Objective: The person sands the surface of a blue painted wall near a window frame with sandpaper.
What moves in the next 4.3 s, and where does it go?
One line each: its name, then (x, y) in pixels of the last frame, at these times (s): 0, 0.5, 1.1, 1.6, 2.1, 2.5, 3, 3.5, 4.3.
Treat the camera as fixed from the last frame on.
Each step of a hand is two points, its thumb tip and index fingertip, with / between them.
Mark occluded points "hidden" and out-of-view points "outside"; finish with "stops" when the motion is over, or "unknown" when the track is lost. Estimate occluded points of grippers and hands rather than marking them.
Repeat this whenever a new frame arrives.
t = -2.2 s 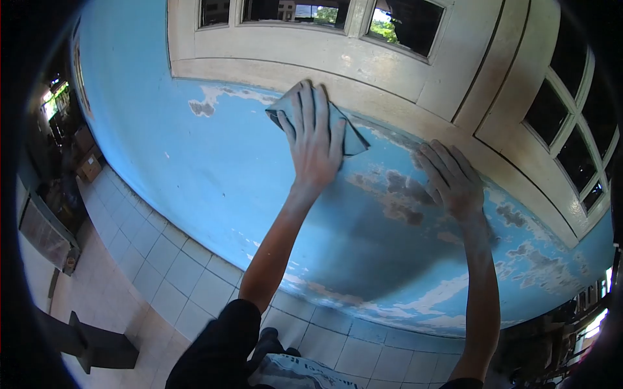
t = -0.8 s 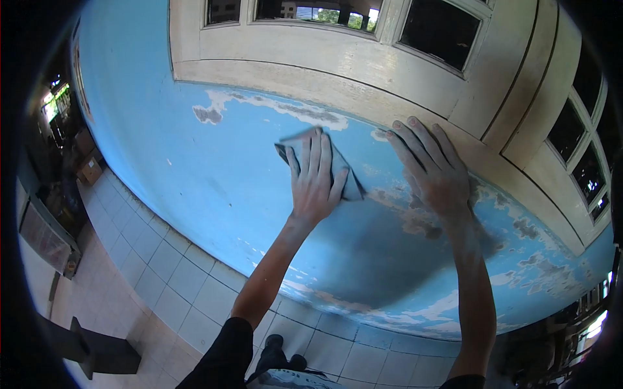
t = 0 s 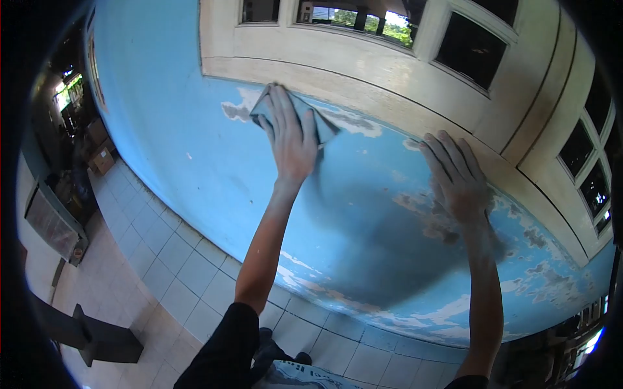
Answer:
folded gray sandpaper sheet: (290, 119) (258, 138) (211, 106) (207, 103) (211, 99) (219, 111) (200, 98) (211, 105) (215, 103)
left hand: (327, 129)/(294, 101) (271, 130)/(245, 108) (225, 105)/(208, 91) (218, 97)/(203, 82) (227, 101)/(211, 83) (235, 111)/(222, 87) (221, 102)/(203, 85) (231, 110)/(214, 91) (236, 108)/(218, 90)
right hand: (436, 175)/(424, 145) (402, 159)/(388, 131) (322, 125)/(305, 104) (325, 124)/(307, 105) unknown

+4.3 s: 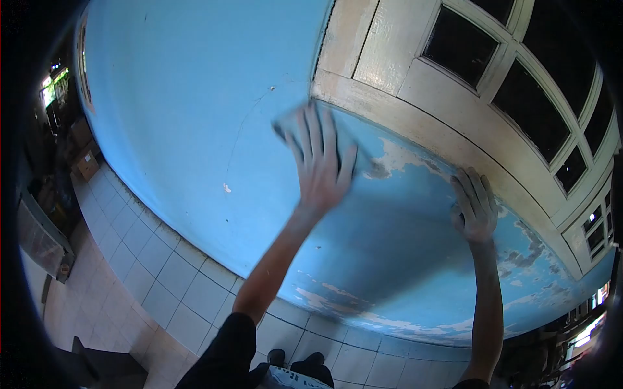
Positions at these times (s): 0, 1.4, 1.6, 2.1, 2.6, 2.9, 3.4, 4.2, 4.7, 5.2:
folded gray sandpaper sheet: (315, 138) (404, 217) (398, 223) (416, 225) (454, 223) (440, 220) (409, 202) (418, 210) (410, 212) (382, 182)
left hand: (350, 153)/(320, 119) (419, 251)/(426, 204) (400, 259)/(421, 221) (392, 246)/(408, 241) (320, 141)/(333, 120) (299, 128)/(313, 106) (294, 116)/(305, 92) (314, 123)/(325, 100) (313, 124)/(327, 101) (300, 121)/(324, 101)
right hand: (464, 199)/(454, 178) (466, 205)/(466, 179) (443, 229)/(440, 201) (426, 230)/(414, 219) (427, 223)/(436, 202) (417, 228)/(431, 202) (389, 214)/(411, 187) (390, 210)/(401, 194) (377, 215)/(388, 189) (348, 190)/(349, 159)

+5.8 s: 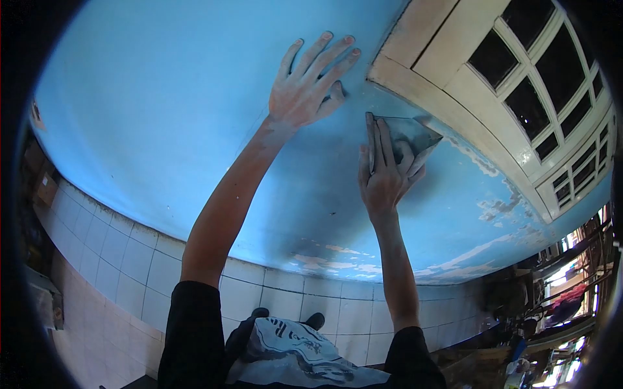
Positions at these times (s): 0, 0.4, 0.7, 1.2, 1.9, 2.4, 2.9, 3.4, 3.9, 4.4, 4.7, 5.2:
folded gray sandpaper sheet: (403, 143) (406, 138) (398, 127) (400, 137) (400, 128) (403, 124) (397, 125) (393, 129) (395, 130) (388, 133) (393, 129) (392, 127)
right hand: (360, 143)/(372, 120) (365, 140)/(373, 119) (363, 139)/(369, 115) (369, 139)/(369, 116) (377, 144)/(377, 118) (381, 137)/(379, 112) (383, 136)/(380, 109) (377, 134)/(376, 110) (375, 129)/(377, 102) (383, 134)/(385, 108) (372, 126)/(376, 105) (371, 136)/(372, 110)

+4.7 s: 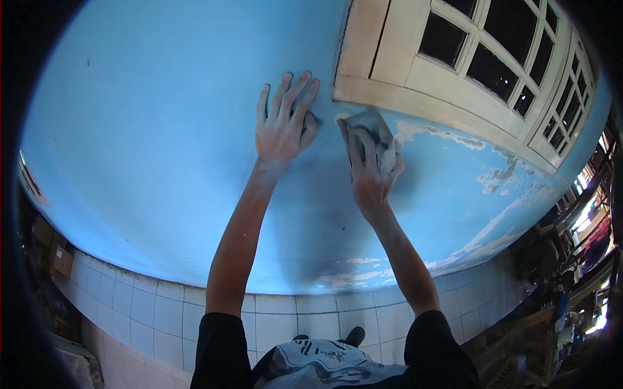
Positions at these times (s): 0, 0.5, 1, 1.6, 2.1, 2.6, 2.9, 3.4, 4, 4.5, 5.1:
folded gray sandpaper sheet: (369, 137) (369, 135) (363, 132) (370, 142) (369, 135) (374, 133) (363, 134) (366, 133) (366, 121) (365, 131) (363, 129)
right hand: (350, 141)/(348, 121) (352, 150)/(346, 126) (355, 149)/(353, 125) (360, 154)/(354, 134) (383, 154)/(368, 130) (363, 146)/(360, 125) (358, 146)/(351, 123) (354, 144)/(351, 121) (358, 139)/(354, 114) (360, 144)/(353, 122) (352, 141)/(342, 119)

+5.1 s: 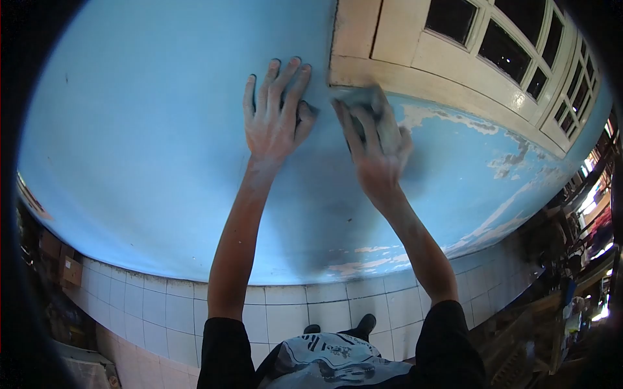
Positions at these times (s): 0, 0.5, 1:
right hand: (354, 130)/(341, 106) (368, 137)/(350, 112) (352, 134)/(343, 114)

